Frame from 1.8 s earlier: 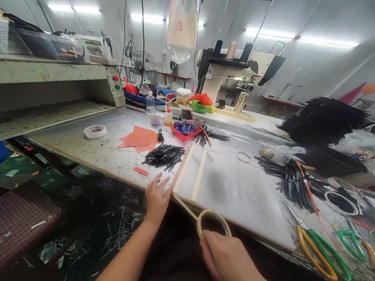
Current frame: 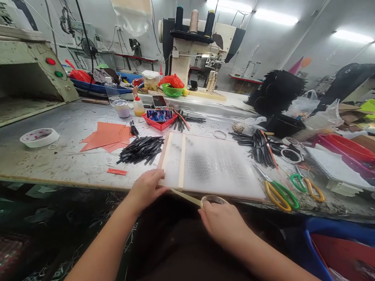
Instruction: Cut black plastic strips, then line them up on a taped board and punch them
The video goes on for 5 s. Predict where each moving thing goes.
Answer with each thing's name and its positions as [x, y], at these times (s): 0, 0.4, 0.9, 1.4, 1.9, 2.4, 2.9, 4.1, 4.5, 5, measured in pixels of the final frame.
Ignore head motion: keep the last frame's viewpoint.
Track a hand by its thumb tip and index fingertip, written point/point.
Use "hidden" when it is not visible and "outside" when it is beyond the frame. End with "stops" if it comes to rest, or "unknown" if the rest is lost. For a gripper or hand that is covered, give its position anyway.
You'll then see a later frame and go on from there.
beige masking tape roll: [214, 205] [207, 207] [201, 207] [195, 206] [212, 203] hidden hidden hidden hidden hidden
strip of beige masking tape: [185, 197] [189, 200] [183, 197] [183, 195] [186, 192] [187, 194] [187, 195] [182, 189] [197, 192] [180, 189]
left hand: [166, 185]/[164, 180] [179, 195]/[181, 192] [180, 194]/[179, 196] [181, 193]/[178, 195] [183, 189]/[182, 192] [183, 189]/[182, 193] [181, 191]/[182, 195] [176, 184]/[175, 180] [195, 187]/[179, 179] [170, 182]/[170, 176]
right hand: [203, 209]/[206, 213] [208, 211]/[199, 195] [190, 199]/[190, 204] [201, 203]/[196, 211] [213, 199]/[213, 207] [192, 199]/[192, 193] [189, 201]/[194, 200] [193, 189]/[196, 196] [204, 192]/[210, 200] [194, 189]/[199, 191]

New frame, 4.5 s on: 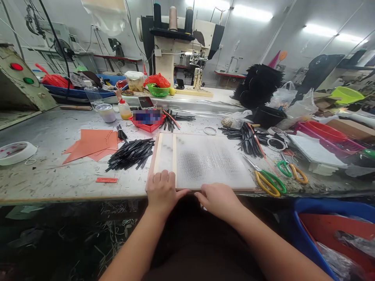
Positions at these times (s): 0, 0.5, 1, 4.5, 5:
strip of beige masking tape: [191, 191] [174, 191] [170, 193] hidden hidden
left hand: [189, 187]/[173, 181] [163, 186]/[163, 180] [153, 188]/[156, 179] unknown
right hand: [198, 191]/[204, 198] [188, 189]/[194, 191] [189, 190]/[193, 185] [207, 111]/[196, 124] [182, 138]/[186, 144]

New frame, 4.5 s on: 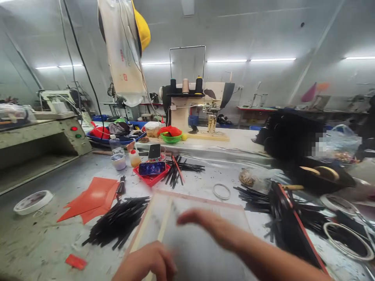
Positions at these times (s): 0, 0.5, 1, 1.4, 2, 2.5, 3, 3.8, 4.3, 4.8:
strip of beige masking tape: hidden [142, 244] [156, 220] [167, 190] [168, 194] [169, 195] [170, 193] [178, 195] stops
right hand: [204, 202]/[191, 213] [156, 256]/[167, 255] [166, 222]/[165, 222] [177, 190]/[174, 190] [182, 194]/[179, 196] [180, 197]/[179, 199] [182, 197]/[177, 199] [183, 197]/[178, 200] [184, 197]/[179, 200] [189, 194]/[182, 198]

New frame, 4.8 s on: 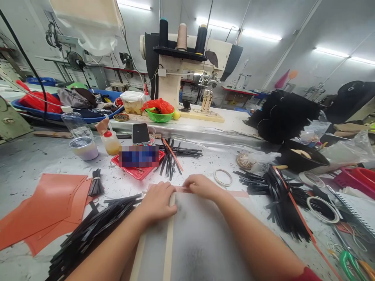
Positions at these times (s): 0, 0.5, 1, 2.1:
strip of beige masking tape: [179, 189] [172, 190] hidden [157, 192]
left hand: [173, 203]/[176, 195] [165, 209]/[168, 206] [168, 202]/[170, 204] [138, 212]/[139, 202]
right hand: [191, 188]/[183, 193] [180, 203]/[175, 203] [178, 199]/[170, 198] [166, 198]/[169, 208]

